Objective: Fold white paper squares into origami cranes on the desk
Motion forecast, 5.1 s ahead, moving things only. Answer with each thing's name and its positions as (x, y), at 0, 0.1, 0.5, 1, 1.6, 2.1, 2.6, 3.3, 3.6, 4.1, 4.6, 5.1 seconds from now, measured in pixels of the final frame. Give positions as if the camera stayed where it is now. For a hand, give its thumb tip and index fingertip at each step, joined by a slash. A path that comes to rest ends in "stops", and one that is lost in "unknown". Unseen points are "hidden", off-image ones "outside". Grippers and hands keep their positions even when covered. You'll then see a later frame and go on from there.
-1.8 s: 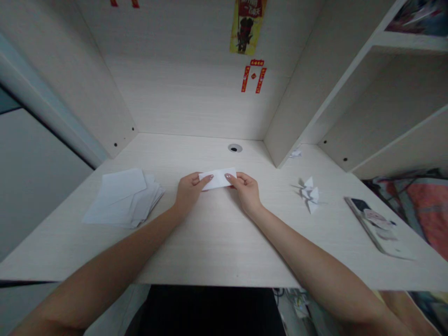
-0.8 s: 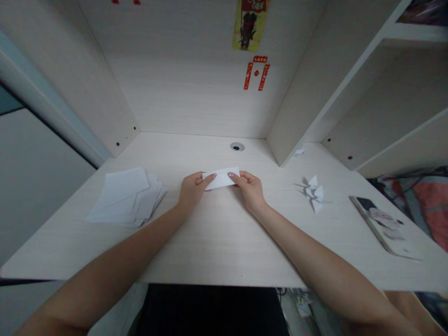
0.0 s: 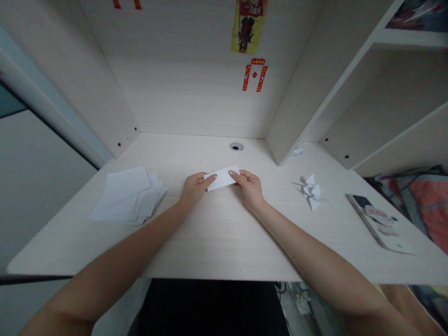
folded white paper square: (222, 177) (224, 178) (226, 186) (218, 176) (218, 176) (218, 179) (224, 190) (217, 178) (218, 178) (213, 183) (209, 183) (193, 172)
left hand: (218, 177)/(217, 180) (220, 179)/(218, 183) (224, 185)/(223, 189) (218, 177)/(217, 181) (218, 176)/(216, 181) (223, 184)/(222, 182) (227, 194)/(225, 194) (219, 178)/(220, 182) (219, 177)/(220, 182) (220, 180)/(218, 183) (217, 178)/(213, 181) (200, 164)/(199, 167)
right hand: (232, 173)/(231, 175) (232, 172)/(231, 174) (229, 175)/(229, 177) (222, 180)/(222, 181) (224, 179)/(225, 186) (225, 179)/(225, 184) (239, 167)/(238, 173) (224, 178)/(225, 184) (225, 178)/(225, 184) (219, 186)/(222, 192) (216, 189)/(219, 196) (209, 208)/(218, 213)

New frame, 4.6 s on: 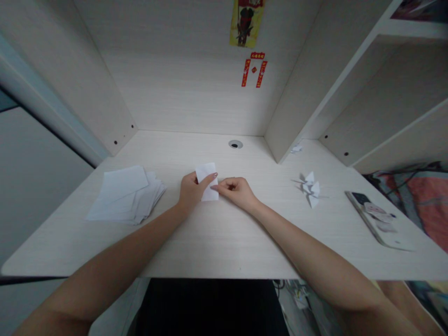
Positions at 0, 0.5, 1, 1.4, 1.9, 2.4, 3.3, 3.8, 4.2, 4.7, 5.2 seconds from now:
folded white paper square: (207, 181) (191, 170) (203, 175) (205, 174) (204, 177) (202, 180) (213, 168) (220, 171) stops
left hand: (216, 176)/(212, 180) (199, 162)/(198, 165) (211, 169)/(210, 169) (217, 176)/(215, 174) (215, 176)/(214, 173) (203, 164)/(203, 164) (209, 166)/(220, 168) (219, 178)/(219, 169) (219, 179)/(221, 171) stops
right hand: (214, 188)/(218, 195) (208, 207)/(217, 211) (214, 187)/(215, 187) (217, 185)/(216, 187) (216, 186)/(217, 190) (214, 190)/(215, 194) (219, 180)/(219, 183) (217, 184)/(222, 176) (216, 187)/(223, 176) (217, 185)/(221, 177) (219, 182)/(225, 178)

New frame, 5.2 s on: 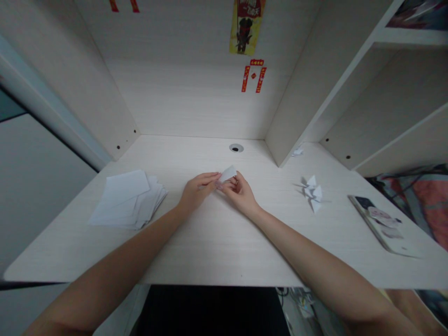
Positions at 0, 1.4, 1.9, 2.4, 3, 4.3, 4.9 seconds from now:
left hand: (219, 182)/(223, 177) (222, 185)/(222, 181) (209, 172)/(214, 179) (214, 178)/(217, 177) (203, 176)/(212, 171) (220, 184)/(218, 172) (215, 179)/(214, 174)
right hand: (220, 186)/(226, 182) (223, 183)/(225, 189) (233, 176)/(232, 180) (234, 176)/(232, 174) (247, 169)/(231, 167) (231, 176)/(231, 169) (230, 177)/(229, 170)

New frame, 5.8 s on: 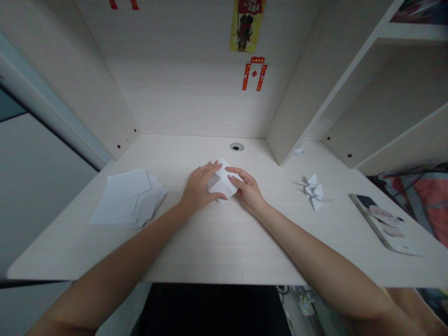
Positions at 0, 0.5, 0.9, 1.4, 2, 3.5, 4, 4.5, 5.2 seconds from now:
left hand: (227, 199)/(221, 166) (224, 194)/(223, 172) (218, 180)/(216, 168) (219, 180)/(218, 170) (219, 181)/(217, 170) (219, 184)/(224, 178) (217, 175)/(221, 179) (225, 190)/(221, 198) (225, 188)/(223, 198)
right hand: (230, 178)/(228, 171) (231, 177)/(234, 175) (223, 183)/(224, 175) (221, 186)/(221, 178) (227, 180)/(224, 176) (222, 187)/(219, 181) (222, 185)/(227, 173) (229, 178)/(234, 167) (226, 179)/(228, 186)

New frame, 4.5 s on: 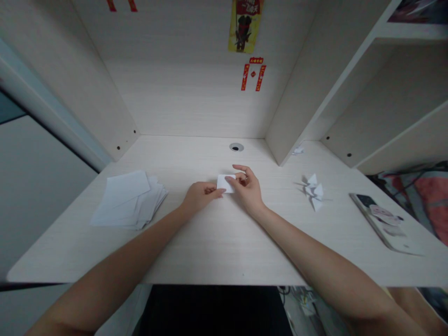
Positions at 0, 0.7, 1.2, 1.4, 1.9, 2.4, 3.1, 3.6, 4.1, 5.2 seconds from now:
folded white paper square: (225, 183) (225, 182) (226, 183) (226, 183) (229, 180) (220, 170) (223, 170) (223, 169) (223, 170) (229, 178)
left hand: (225, 191)/(221, 198) (225, 189)/(223, 198) (225, 189)/(223, 198) (225, 189)/(224, 198) (232, 187)/(230, 193) (224, 175)/(223, 185) (226, 176)/(226, 187) (227, 177)/(228, 186) (227, 176)/(229, 187) (226, 177)/(226, 182)
right hand: (229, 178)/(233, 167) (226, 180)/(228, 187) (230, 176)/(230, 183) (234, 174)/(234, 186) (235, 171)/(231, 179) (224, 178)/(223, 182) (228, 177)/(229, 182) (231, 174)/(232, 178) (233, 173)/(233, 176) (230, 175)/(229, 168)

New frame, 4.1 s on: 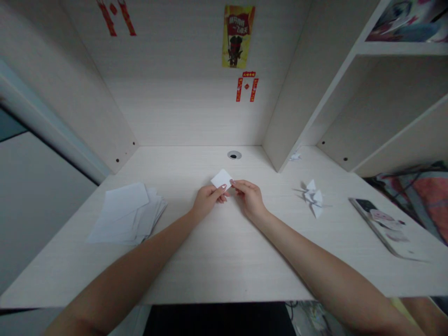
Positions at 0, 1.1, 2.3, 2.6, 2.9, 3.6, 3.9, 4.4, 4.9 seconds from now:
folded white paper square: (222, 180) (229, 188) (233, 192) (233, 192) (229, 189) (224, 188) (222, 188) (220, 185) (220, 180)
left hand: (226, 186)/(229, 197) (225, 187)/(225, 192) (228, 191)/(226, 196) (227, 191)/(225, 197) (224, 188)/(222, 195) (224, 188)/(220, 194) (222, 184)/(218, 192) (224, 186)/(222, 184) (218, 181)/(211, 173)
right hand: (232, 182)/(233, 186) (229, 185)/(228, 178) (232, 182)/(231, 183) (234, 180)/(234, 182) (237, 178)/(235, 177) (227, 187)/(227, 182) (222, 195)/(223, 179) (227, 187)/(231, 182) (225, 190)/(224, 182)

